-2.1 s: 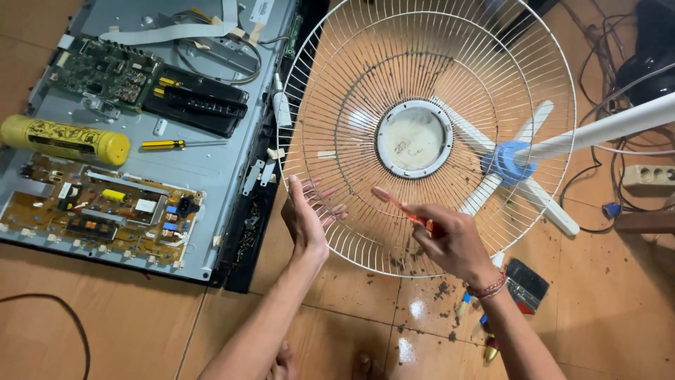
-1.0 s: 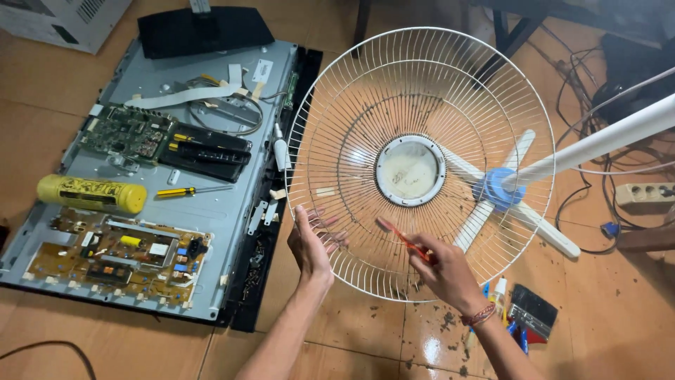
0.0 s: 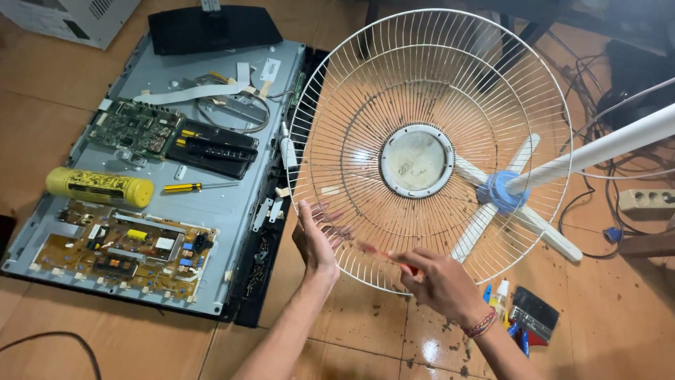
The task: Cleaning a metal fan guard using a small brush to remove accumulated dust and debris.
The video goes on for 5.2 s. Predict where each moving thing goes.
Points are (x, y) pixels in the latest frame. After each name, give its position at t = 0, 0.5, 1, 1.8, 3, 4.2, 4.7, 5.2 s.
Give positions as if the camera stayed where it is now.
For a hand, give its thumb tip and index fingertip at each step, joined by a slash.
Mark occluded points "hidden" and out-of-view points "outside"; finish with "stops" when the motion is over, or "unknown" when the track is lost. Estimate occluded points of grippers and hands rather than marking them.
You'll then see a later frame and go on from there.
white wire fan guard: (419, 158) (420, 163) (418, 156) (422, 156) (440, 169) (439, 174) (443, 176) (438, 175)
orange toothbrush: (388, 259) (394, 259) (394, 259) (401, 239) (396, 240) (411, 226) (396, 235) (394, 231)
left hand: (299, 205)/(326, 200) (301, 206)/(328, 204) (300, 203)/(326, 199) (302, 199)/(328, 198) (317, 203)/(343, 208) (319, 204)/(344, 208) (320, 208)/(346, 209) (317, 210)/(343, 208)
right hand: (398, 273)/(391, 258) (404, 274)/(392, 261) (406, 271)/(393, 260) (412, 258)/(403, 238) (407, 253)/(394, 242) (418, 240)/(408, 228) (401, 251)/(394, 232) (399, 245)/(391, 229)

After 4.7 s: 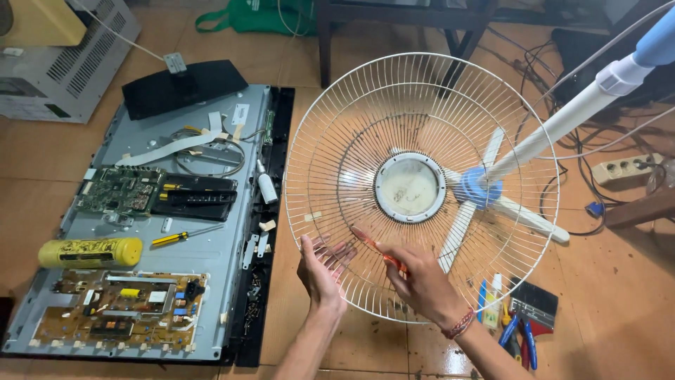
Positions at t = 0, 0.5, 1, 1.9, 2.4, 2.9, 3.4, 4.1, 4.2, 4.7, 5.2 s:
white wire fan guard: (411, 187) (406, 187) (409, 196) (392, 166) (386, 171) (385, 160) (381, 154) (388, 158) (393, 161) (387, 157) (382, 151)
orange toothbrush: (379, 250) (377, 246) (390, 242) (379, 219) (359, 211) (358, 205) (354, 218) (361, 212) (354, 215) (357, 234) (347, 246)
left hand: (303, 238)/(328, 234) (300, 241)/(326, 234) (304, 241)/(328, 238) (288, 217)/(312, 217) (286, 221)/(311, 216) (281, 216)/(307, 210) (277, 217)/(304, 209) (279, 216)/(306, 210) (281, 214)/(310, 209) (276, 217)/(307, 211) (273, 216)/(309, 205)
right hand: (387, 265)/(376, 248) (384, 259)/(373, 246) (393, 258)/(387, 240) (386, 229)/(376, 215) (365, 220)/(357, 208) (364, 223)/(357, 203) (362, 238)/(353, 215) (367, 228)/(357, 208) (361, 231)/(349, 212) (368, 247)/(353, 233) (365, 260)/(348, 246)

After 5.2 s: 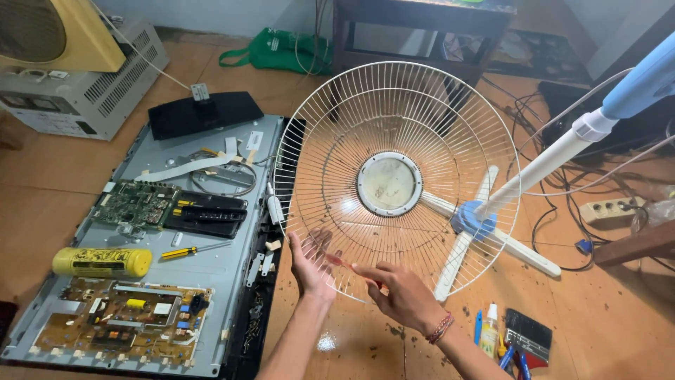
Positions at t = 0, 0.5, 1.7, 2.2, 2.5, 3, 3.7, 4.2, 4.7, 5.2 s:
white wire fan guard: (390, 184) (400, 189) (386, 187) (387, 190) (389, 196) (379, 194) (380, 197) (383, 195) (383, 198) (403, 199)
orange toothbrush: (354, 269) (369, 270) (393, 274) (399, 268) (404, 291) (406, 282) (386, 277) (400, 249) (382, 270) (372, 245)
left hand: (288, 237)/(320, 229) (293, 236)/(325, 231) (275, 226)/(305, 226) (276, 228)/(306, 228) (278, 234)/(311, 232) (273, 235)/(304, 233) (277, 236)/(310, 235) (277, 237)/(306, 236) (283, 239)/(312, 236) (299, 243)/(330, 240)
right hand: (370, 284)/(355, 269) (387, 278)/(369, 270) (407, 277)/(394, 278) (412, 271)/(401, 271) (417, 295)/(409, 291) (418, 289)/(404, 282) (401, 286)/(388, 277) (411, 258)/(398, 249) (393, 280)/(381, 270) (376, 256)/(372, 243)

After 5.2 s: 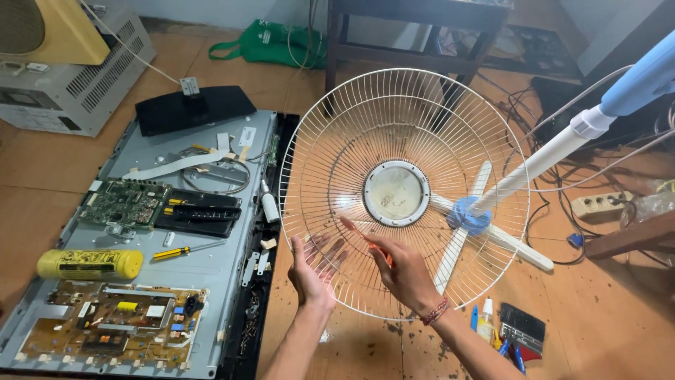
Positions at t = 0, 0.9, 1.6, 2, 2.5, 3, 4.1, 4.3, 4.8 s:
white wire fan guard: (398, 193) (399, 185) (390, 179) (383, 195) (384, 188) (380, 182) (386, 178) (383, 176) (391, 181)
orange toothbrush: (366, 240) (367, 242) (350, 288) (368, 321) (388, 255) (383, 247) (381, 251) (384, 245) (393, 239)
left hand: (292, 239)/(324, 235) (294, 236)/(321, 229) (311, 236)/(321, 224) (287, 211)/(297, 192) (279, 220)/(300, 207) (281, 228)/(297, 210) (285, 226)/(302, 208) (287, 224)/(302, 207) (293, 228)/(309, 210)
right hand: (370, 251)/(366, 238) (373, 255)/(365, 239) (385, 286)/(359, 277) (398, 310)/(382, 305) (405, 259)/(398, 238) (397, 255)/(389, 249) (402, 257)/(390, 253) (400, 254)/(391, 246) (398, 249)/(399, 245)

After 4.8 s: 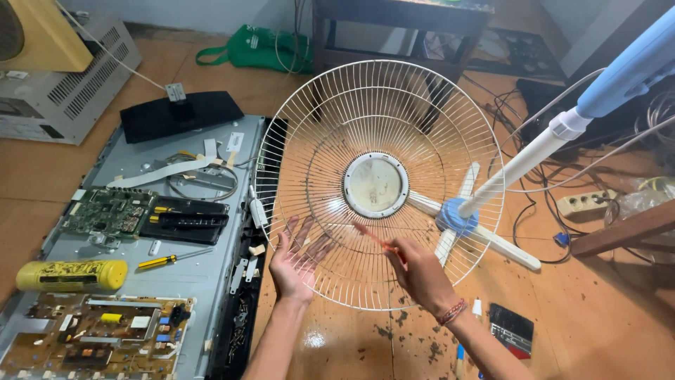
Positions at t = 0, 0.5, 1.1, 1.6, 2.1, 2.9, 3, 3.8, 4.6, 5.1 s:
white wire fan guard: (377, 185) (378, 188) (383, 188) (384, 188) (373, 189) (379, 189) (379, 188) (392, 196) (402, 203) (404, 208)
orange toothbrush: (380, 242) (374, 239) (372, 236) (372, 246) (377, 251) (355, 276) (365, 260) (366, 264) (357, 275) (380, 240)
left hand: (279, 234)/(295, 215) (279, 232)/(297, 218) (282, 233)/(299, 218) (284, 233)/(300, 217) (280, 233)/(295, 218) (284, 235)/(298, 219) (284, 236)/(298, 219) (297, 236)/(311, 220) (303, 238)/(318, 222) (306, 239)/(321, 225)
right hand: (385, 252)/(385, 248) (383, 253)/(381, 250) (382, 249)/(380, 244) (379, 255)/(379, 255) (386, 262)/(384, 259) (372, 279)/(370, 279) (373, 269)/(373, 268) (373, 275)/(372, 273) (366, 284)/(364, 286) (383, 252)/(382, 247)

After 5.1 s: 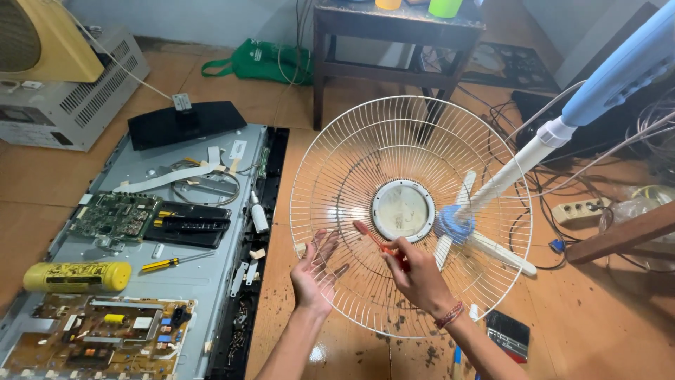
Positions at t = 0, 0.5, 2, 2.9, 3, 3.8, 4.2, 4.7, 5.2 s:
white wire fan guard: (404, 212) (398, 211) (399, 214) (398, 210) (397, 212) (391, 198) (394, 204) (389, 193) (401, 193)
orange toothbrush: (381, 244) (377, 264) (375, 260) (375, 259) (368, 271) (372, 325) (385, 284) (382, 291) (383, 260)
left hand: (308, 243)/(323, 229) (304, 246)/(317, 231) (308, 250)/(321, 235) (306, 246)/(320, 232) (307, 251)/(321, 236) (291, 209)/(309, 206) (285, 224)/(308, 219) (278, 224)/(302, 215) (287, 228)/(310, 218)
right hand: (384, 255)/(383, 251) (384, 275)/(383, 274) (381, 269)/(378, 266) (381, 271)/(379, 269) (373, 282)/(376, 286) (395, 313)/(388, 312) (396, 290)/(388, 278) (397, 291)/(392, 293) (395, 272)/(387, 261)

